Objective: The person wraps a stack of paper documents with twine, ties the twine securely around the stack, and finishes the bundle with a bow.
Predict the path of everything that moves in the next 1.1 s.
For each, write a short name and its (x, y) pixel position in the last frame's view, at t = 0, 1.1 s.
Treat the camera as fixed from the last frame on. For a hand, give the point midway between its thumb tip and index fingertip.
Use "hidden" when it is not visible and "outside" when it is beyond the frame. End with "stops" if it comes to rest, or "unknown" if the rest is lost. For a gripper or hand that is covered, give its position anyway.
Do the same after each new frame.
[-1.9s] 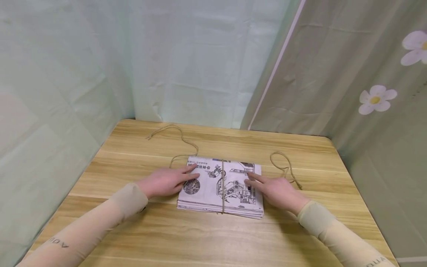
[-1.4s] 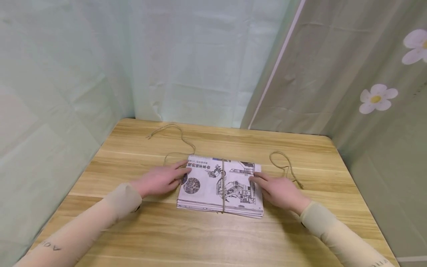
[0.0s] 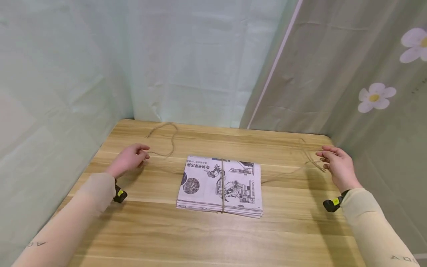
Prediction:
left hand: (140, 152) (156, 139)
right hand: (315, 149) (261, 152)

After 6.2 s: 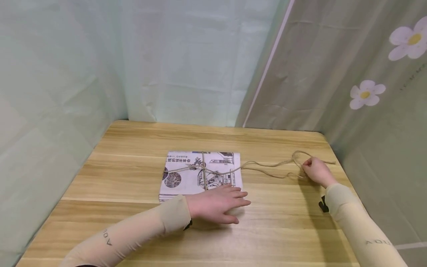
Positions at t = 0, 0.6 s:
right hand: (298, 168) (312, 154)

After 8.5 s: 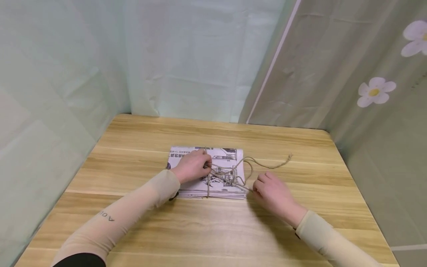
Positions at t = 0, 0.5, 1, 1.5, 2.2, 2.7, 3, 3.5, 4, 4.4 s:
length of brown twine: (215, 171) (215, 171) (215, 171) (215, 171) (215, 171) (227, 169) (216, 168) (216, 168) (214, 168) (211, 167)
left hand: (201, 169) (201, 170) (201, 170) (201, 170) (203, 170) (223, 177) (236, 189) (228, 194) (222, 193) (220, 190)
right hand: (248, 192) (287, 198) (274, 182) (235, 185) (254, 191) (242, 162) (238, 158) (230, 142) (208, 149) (207, 145)

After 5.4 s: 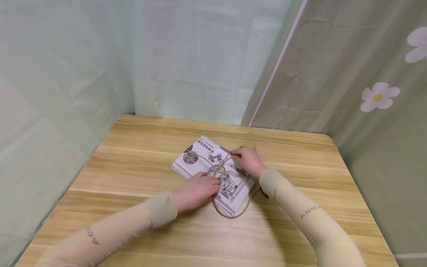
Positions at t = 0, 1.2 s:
left hand: (209, 197) (194, 164)
right hand: (223, 154) (246, 174)

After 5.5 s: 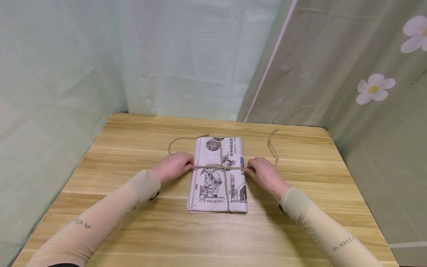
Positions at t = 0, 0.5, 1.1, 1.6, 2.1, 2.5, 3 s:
left hand: (186, 168) (186, 169) (186, 168) (179, 163) (177, 163) (183, 152) (197, 155)
right hand: (239, 172) (238, 172) (239, 171) (241, 167) (242, 168) (241, 168) (230, 154)

